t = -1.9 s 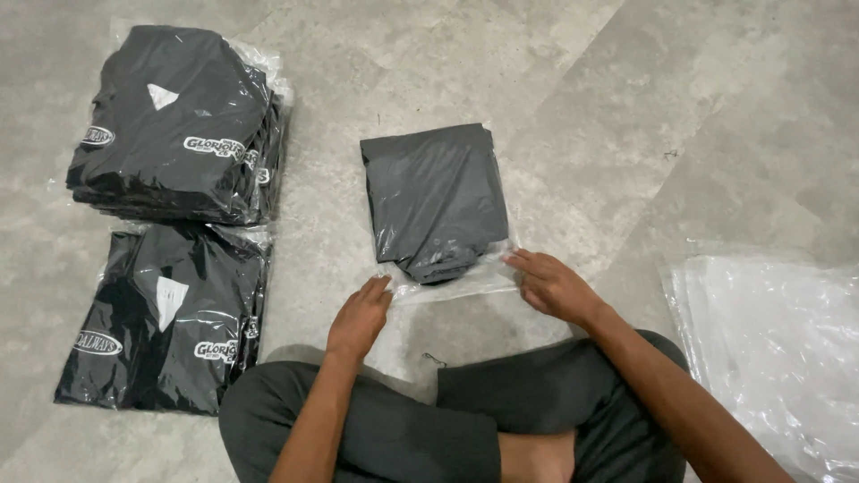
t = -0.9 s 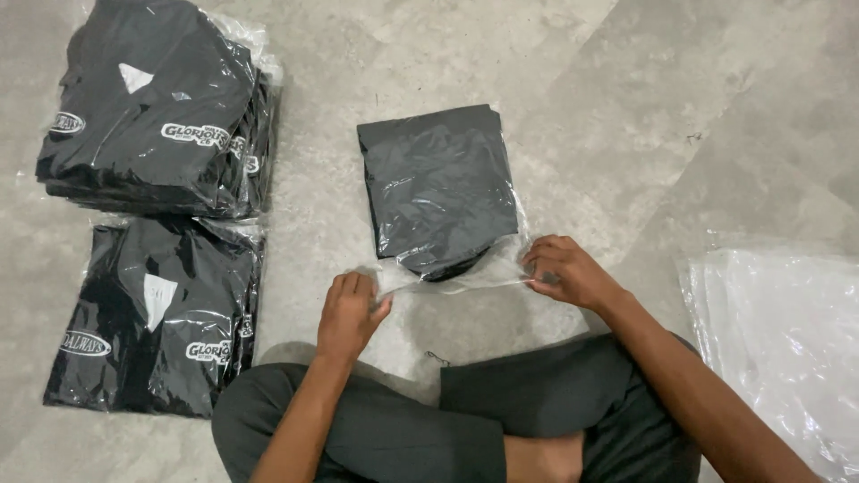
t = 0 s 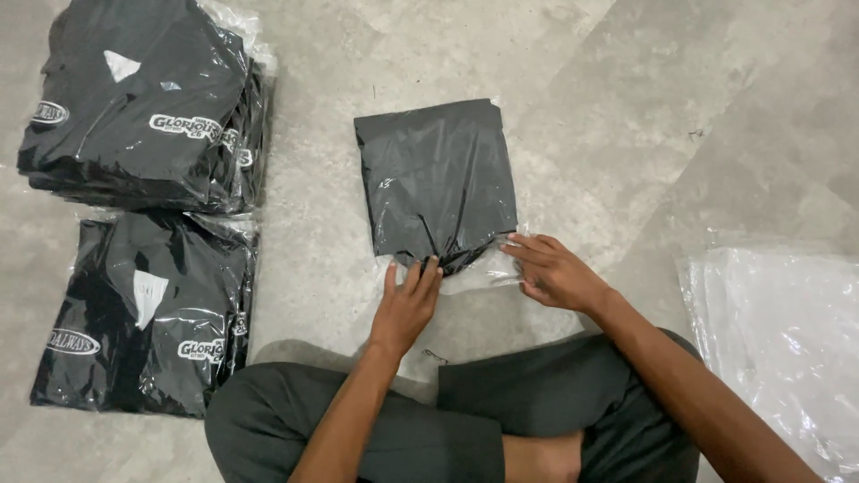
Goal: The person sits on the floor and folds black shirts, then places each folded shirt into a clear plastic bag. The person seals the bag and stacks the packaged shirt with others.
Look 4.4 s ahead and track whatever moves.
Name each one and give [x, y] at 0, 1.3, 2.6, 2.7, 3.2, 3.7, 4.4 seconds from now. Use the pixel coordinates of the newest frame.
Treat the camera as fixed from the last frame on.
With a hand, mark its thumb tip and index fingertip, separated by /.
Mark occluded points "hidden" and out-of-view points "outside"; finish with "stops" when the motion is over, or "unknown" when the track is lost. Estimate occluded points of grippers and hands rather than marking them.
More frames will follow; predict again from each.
left hand: [421, 291]/[437, 272] [422, 268]/[417, 265] [400, 270]/[400, 265] [400, 270]/[394, 264] [398, 275]/[373, 269] [386, 276]/[363, 267] [381, 277]/[362, 275]
right hand: [519, 280]/[533, 283] [512, 252]/[521, 251] [513, 246]/[520, 245] [513, 247]/[521, 245] [515, 248]/[522, 245] [526, 246]/[535, 242] [537, 234]/[539, 232]

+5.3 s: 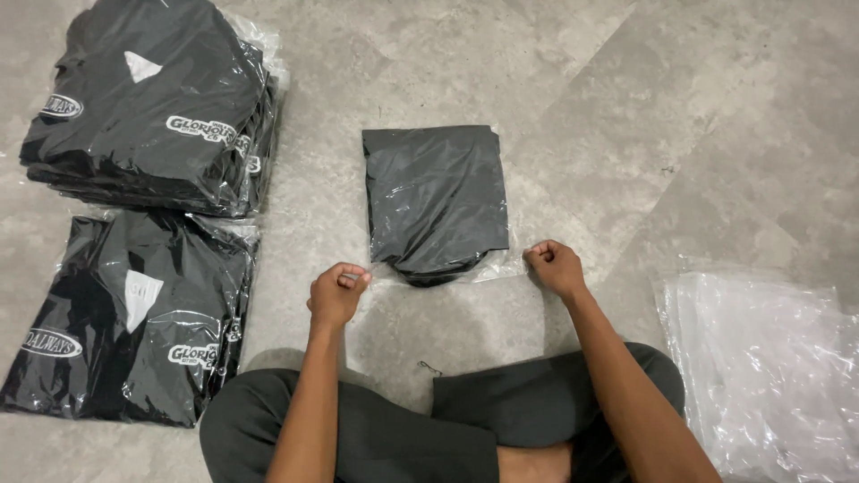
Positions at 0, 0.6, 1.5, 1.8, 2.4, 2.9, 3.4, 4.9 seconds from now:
black shirt in clear plastic bag: [438, 204] [433, 209] [517, 245] [496, 258] [474, 263] [509, 314] [482, 269] [446, 284]
left hand: [368, 279]/[362, 277] [472, 298]/[473, 287] [458, 270]/[421, 260] [447, 293]/[420, 277] [412, 278]/[402, 274] [397, 273]/[410, 266] [377, 221]/[382, 232] [413, 200]/[420, 207]
right hand: [527, 253]/[531, 258] [480, 183]/[505, 180] [567, 274]/[562, 270] [575, 275]/[577, 282] [535, 269]/[550, 252] [592, 267]/[566, 279] [589, 261]/[560, 259] [476, 206]/[473, 221]

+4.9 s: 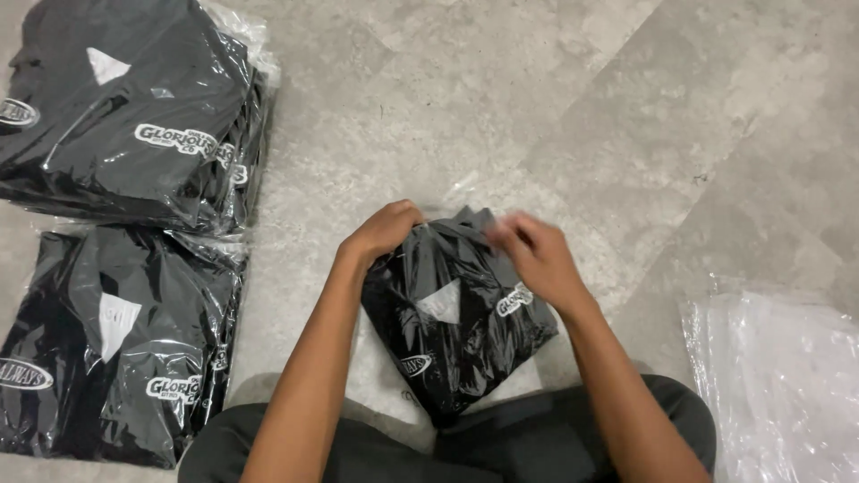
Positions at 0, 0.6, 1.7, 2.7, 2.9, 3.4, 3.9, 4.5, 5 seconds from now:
black shirt in clear plastic bag: [456, 311] [461, 316] [465, 287] [473, 288] [470, 289] [470, 288] [470, 304] [247, 284] [80, 361]
left hand: [421, 215]/[428, 220] [427, 220]/[416, 250] [457, 205]/[413, 213] [459, 266]/[449, 228] [458, 269]/[448, 228] [458, 266]/[446, 227] [415, 297]/[402, 301] [156, 284]/[155, 278] outside
right hand: [491, 227]/[488, 242] [450, 219]/[461, 240] [473, 185]/[504, 215] [475, 263]/[480, 221] [471, 264]/[476, 221] [469, 266]/[476, 223] [517, 287]/[535, 285] [320, 277]/[339, 260] [136, 342]/[189, 309]

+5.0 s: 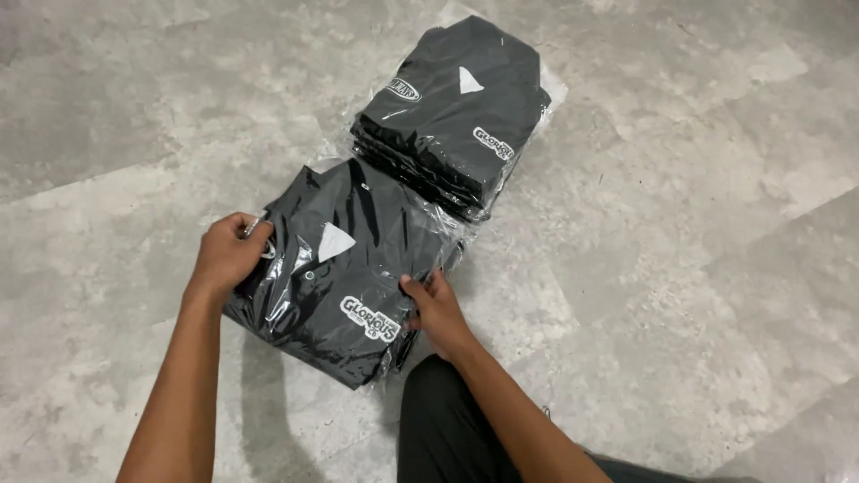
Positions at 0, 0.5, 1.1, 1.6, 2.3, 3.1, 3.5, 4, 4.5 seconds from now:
black shirt in clear plastic bag: [342, 271] [369, 266] [355, 265] stops
left hand: [270, 226]/[267, 231] [308, 216]/[290, 202] [382, 248]/[380, 207] [399, 257]/[408, 227] outside outside outside outside outside
right hand: [403, 275]/[419, 268] [450, 260]/[496, 236] [384, 289]/[409, 233] [490, 337]/[486, 299] outside outside outside outside outside

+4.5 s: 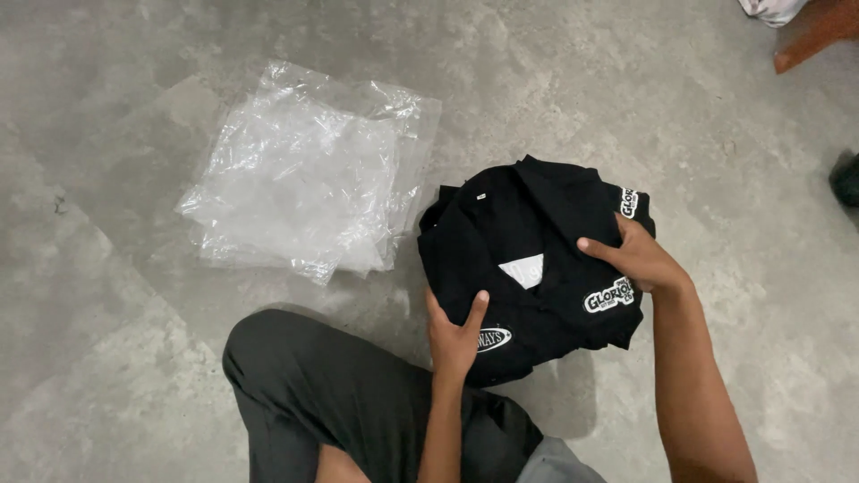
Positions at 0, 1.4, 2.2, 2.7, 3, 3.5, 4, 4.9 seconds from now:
folded black collared shirt: [530, 272] outside outside stops
clear plastic bag: hidden hidden hidden hidden hidden [307, 170] [283, 194] [134, 318]
left hand: [486, 294]/[430, 287] outside outside outside [129, 468]/[67, 475] [290, 256]/[288, 246] [322, 250]/[309, 222] [162, 340]/[187, 306]
right hand: [575, 242]/[577, 224] outside [85, 438]/[74, 389] outside/[48, 478] [133, 427]/[110, 415] [285, 238]/[280, 203] [282, 180]/[273, 171] [138, 347]/[115, 342]

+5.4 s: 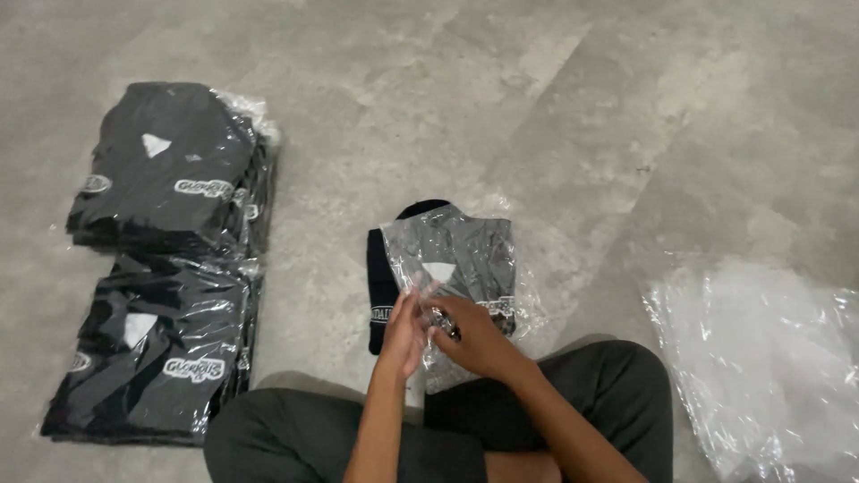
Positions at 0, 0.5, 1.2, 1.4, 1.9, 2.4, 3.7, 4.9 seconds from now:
clear plastic bag: [459, 288] [422, 282] [425, 283] [424, 283] [422, 286] [363, 264] [388, 284] [381, 290]
left hand: [416, 287]/[421, 276] [367, 292]/[378, 287] [368, 297]/[372, 308] [368, 290]/[379, 291] [371, 292]/[384, 278] [347, 298]/[331, 280] [413, 307]/[411, 281] [420, 303]/[406, 272]
right hand: [430, 333]/[422, 306] [498, 295]/[514, 268] [452, 316]/[453, 297] [452, 321]/[452, 303] [450, 322]/[449, 306] [461, 317]/[487, 292] [469, 295]/[488, 265] [434, 361]/[434, 360]

